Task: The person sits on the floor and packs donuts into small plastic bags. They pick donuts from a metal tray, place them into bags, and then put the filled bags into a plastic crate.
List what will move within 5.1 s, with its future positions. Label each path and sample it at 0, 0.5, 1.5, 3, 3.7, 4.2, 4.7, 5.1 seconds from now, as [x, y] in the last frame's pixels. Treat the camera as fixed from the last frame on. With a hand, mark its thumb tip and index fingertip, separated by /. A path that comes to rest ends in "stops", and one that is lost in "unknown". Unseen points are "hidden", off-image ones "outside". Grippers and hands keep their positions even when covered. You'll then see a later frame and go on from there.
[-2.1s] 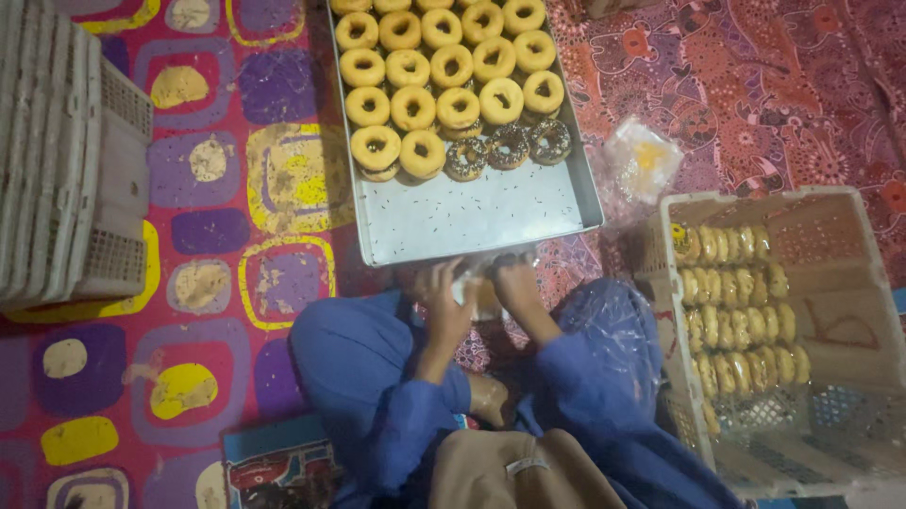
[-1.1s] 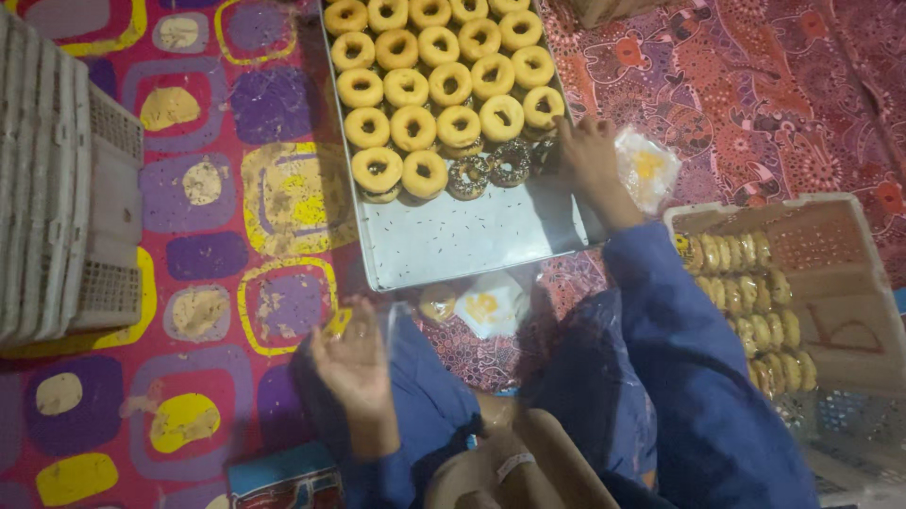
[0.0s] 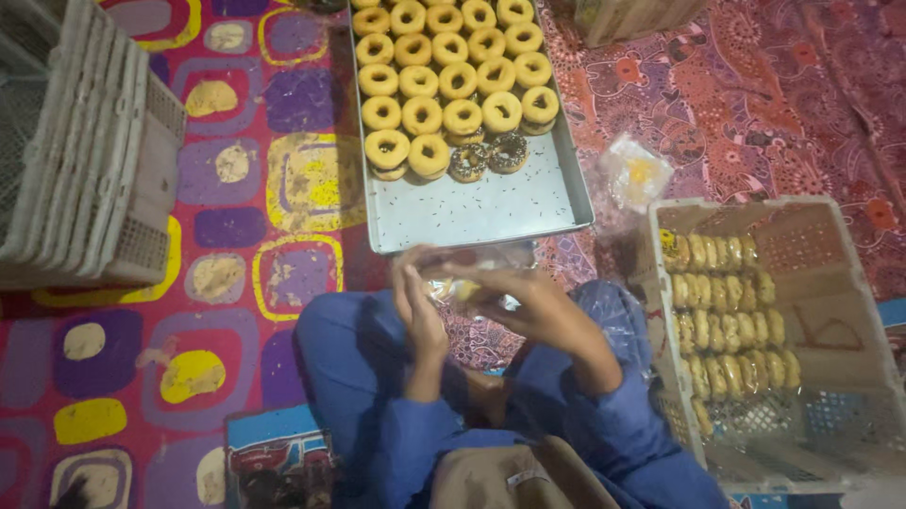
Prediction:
chocolate sprinkle donut: [462, 288] [435, 301] [407, 314] hidden hidden hidden [449, 263] [449, 263]
chocolate sprinkle donut: [507, 151] [507, 151] [507, 151] [494, 191] [446, 255] [446, 231] [490, 340] [449, 319]
clear plastic bag with yellow logo: [462, 288] [492, 295] [407, 322] hidden hidden hidden hidden hidden
clear plastic bag with yellow logo: hidden hidden hidden [384, 210] [401, 228] [425, 228] [493, 340] [482, 284]
left hand: [422, 264]/[403, 236] [489, 320]/[491, 306] [392, 329]/[387, 332] [353, 212]/[367, 199] [398, 233]/[388, 193] [447, 249]/[451, 210] [472, 287]/[468, 270] [472, 305]/[472, 294]
right hand: [483, 302]/[467, 255] [507, 323]/[508, 305] [448, 312]/[448, 320] [494, 212]/[537, 140] [439, 271]/[500, 185] [479, 270]/[510, 216] [510, 295]/[507, 246] [501, 310]/[503, 296]

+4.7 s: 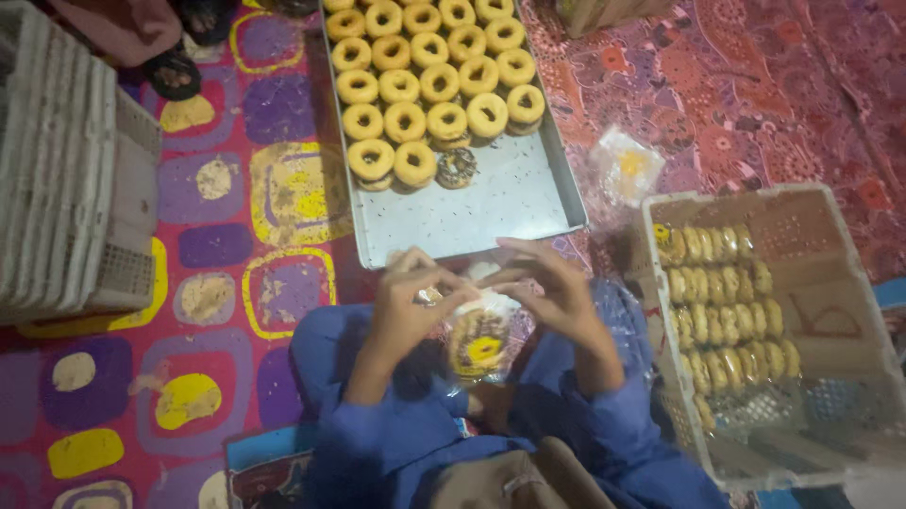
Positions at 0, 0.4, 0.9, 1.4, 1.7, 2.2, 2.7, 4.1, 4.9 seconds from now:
chocolate sprinkle donut: [429, 296] [429, 296] [429, 296] [531, 341] [584, 365] [662, 400] hidden [726, 400] [726, 400]
chocolate sprinkle donut: [478, 344] [439, 325] [403, 308] [417, 284] [429, 291] [602, 392] hidden [739, 398] [739, 398]
donut wrapped in clear plastic: hidden hidden hidden hidden hidden [591, 427] hidden [711, 403] [711, 403]
clear plastic bag with yellow logo: [481, 344] [464, 289] [403, 307] [417, 283] [429, 290] [608, 391] hidden hidden hidden
clear plastic bag with yellow logo: hidden hidden hidden hidden hidden hidden hidden [464, 293] [521, 299]
left hand: [457, 291]/[452, 274] [454, 312]/[453, 302] [381, 315]/[377, 312] [416, 271]/[400, 283] [425, 277]/[425, 278] [599, 440]/[620, 389] [499, 347]/[511, 335] [441, 315]/[439, 307] [498, 312]/[475, 283]
right hand: [494, 298]/[487, 248] [487, 313]/[487, 298] [426, 316]/[423, 315] [419, 276]/[432, 284] [423, 293]/[439, 276] [580, 430]/[607, 377] [735, 404]/[768, 398] [472, 280]/[478, 271] [498, 331]/[505, 287]

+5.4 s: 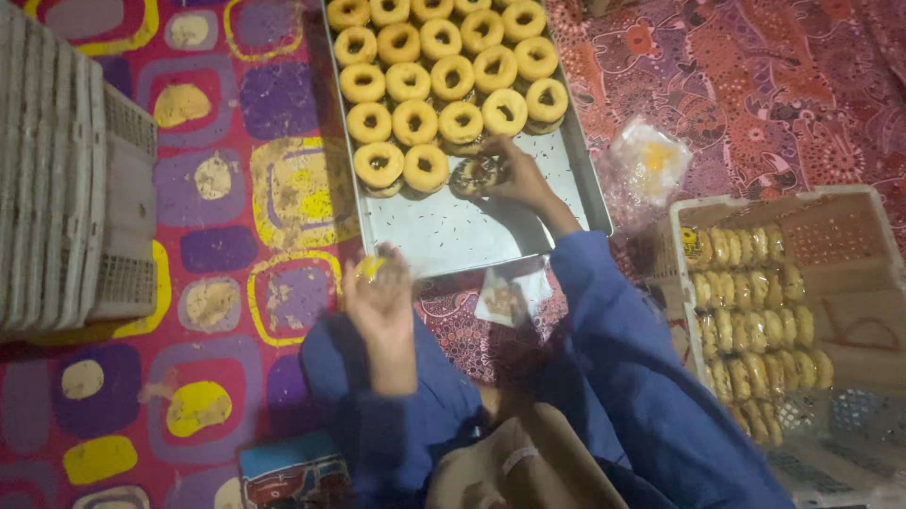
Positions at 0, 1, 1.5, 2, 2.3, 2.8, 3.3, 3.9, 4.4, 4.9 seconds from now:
chocolate sprinkle donut: [477, 174] [487, 282] [517, 332] [446, 364] [415, 388] [444, 318] stops
golden donut with sprinkled side: [425, 165] [425, 165] [425, 165] [425, 165] [425, 165] [425, 165] [425, 165] [412, 158] [449, 167] [435, 270]
clear plastic bag with yellow logo: [374, 269] [481, 295] [522, 355] [446, 367] [415, 389] [444, 318] stops
clear plastic bag with yellow logo: hidden hidden hidden hidden hidden [497, 307] [529, 330] [312, 281] [371, 256] [423, 272]
left hand: [347, 270]/[366, 257] [449, 281]/[445, 249] [523, 358]/[520, 348] [431, 311]/[432, 312] [395, 377]/[390, 385] [487, 304]/[473, 286] [528, 329]/[534, 318] [288, 284]/[298, 272] [345, 261]/[363, 240] [399, 274]/[410, 238]
right hand: [478, 197]/[486, 149] [499, 303]/[532, 248] [536, 351]/[540, 333] [491, 340]/[484, 310] [452, 362]/[449, 375] [508, 282]/[513, 278] [531, 355]/[521, 336] [403, 173]/[389, 152] [430, 200]/[429, 153] [458, 312]/[485, 243]

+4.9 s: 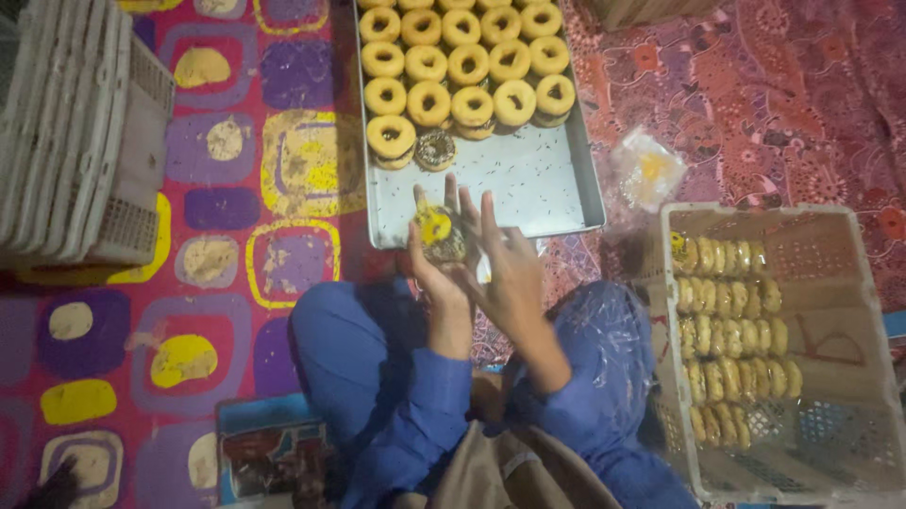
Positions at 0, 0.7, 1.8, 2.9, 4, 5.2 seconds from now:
golden donut with sprinkled side: [443, 236] [518, 338] [405, 327] hidden hidden hidden
golden donut with sprinkled side: [389, 134] [389, 134] [389, 134] [389, 134] [434, 236] [398, 299]
clear plastic bag with yellow logo: [436, 229] [516, 331] [404, 327] hidden hidden hidden
clear plastic bag with yellow logo: hidden hidden hidden [394, 259] [429, 233] [398, 299]
left hand: [413, 229]/[425, 198] [485, 276]/[481, 248] [389, 318]/[372, 312] [357, 258]/[376, 248] [434, 237]/[435, 210] [386, 307]/[381, 309]
right hand: [465, 270]/[500, 203] [539, 291]/[533, 244] [424, 327]/[423, 335] [421, 288]/[405, 265] [452, 265]/[484, 209] [430, 308]/[432, 311]

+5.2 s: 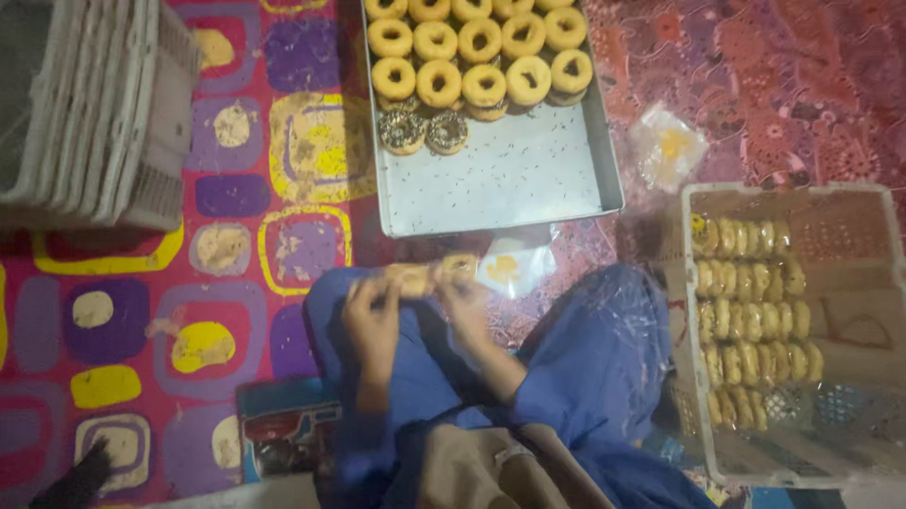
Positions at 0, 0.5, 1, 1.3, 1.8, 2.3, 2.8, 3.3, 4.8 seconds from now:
chocolate sprinkle donut: [457, 267] [437, 306] [411, 356] [553, 374] hidden hidden hidden hidden hidden
golden donut with sprinkled side: hidden hidden [410, 337] [557, 357] hidden hidden hidden hidden hidden
golden donut with sprinkled side: [409, 280] [443, 270] [409, 316] [562, 339] [815, 443] hidden hidden hidden hidden
chocolate sprinkle donut: [446, 131] [446, 131] [446, 131] [446, 131] [446, 131] [446, 131] [446, 131] [446, 131] [513, 339]
clear plastic bag with yellow logo: [409, 280] [443, 270] [408, 317] [562, 339] hidden hidden hidden hidden hidden
clear plastic bag with yellow logo: hidden hidden hidden hidden hidden hidden [508, 272] [564, 271] [514, 342]
left hand: [397, 288]/[392, 289] [439, 263]/[427, 265] [430, 370]/[397, 299] [521, 382]/[521, 324] [541, 346]/[548, 314] [495, 328]/[500, 313] [457, 321]/[459, 311] [546, 303]/[526, 279] [485, 284]/[488, 279]
right hand: [441, 289]/[442, 292] [441, 258]/[463, 269] [406, 366]/[416, 299] [538, 383]/[561, 343] [803, 443]/[858, 453] [780, 359]/[803, 373] [513, 251]/[519, 233] [522, 306]/[537, 272] [528, 295]/[517, 248]

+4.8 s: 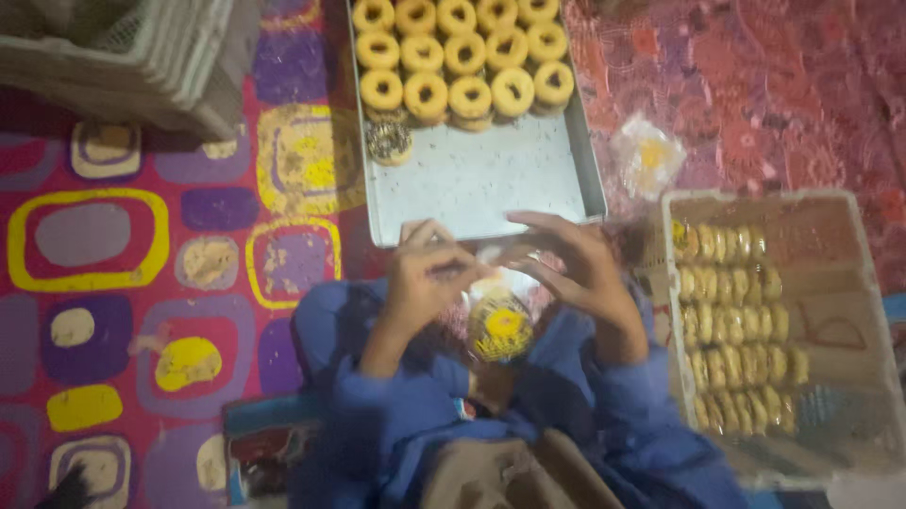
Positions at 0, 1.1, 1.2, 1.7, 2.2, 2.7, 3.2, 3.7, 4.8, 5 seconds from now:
chocolate sprinkle donut: [500, 327] [390, 357] [399, 353] [696, 240] [681, 227] stops
chocolate sprinkle donut: [388, 141] [388, 141] [388, 141] [388, 141] [388, 141] [388, 141] [388, 141] [384, 138] [432, 251] [386, 229]
clear plastic bag with yellow logo: [500, 321] [392, 356] [402, 352] [700, 234] [683, 223] stops
clear plastic bag with yellow logo: hidden hidden hidden hidden hidden [491, 268] [529, 282] [313, 250] [415, 237] [377, 229]
left hand: [471, 271]/[474, 266] [375, 352]/[371, 360] [391, 349]/[386, 359] [506, 303]/[509, 296] [434, 306]/[439, 303] [490, 286]/[475, 256] [531, 275]/[528, 269] [275, 251]/[286, 235] [380, 243]/[383, 222] [375, 229]/[389, 207]
right hand: [512, 279]/[501, 233] [415, 348]/[413, 359] [441, 348]/[439, 343] [703, 240]/[741, 233] [663, 227]/[700, 209] [489, 259]/[492, 244] [535, 294]/[526, 284] [386, 167]/[407, 128] [438, 275]/[491, 196] [422, 271]/[441, 192]

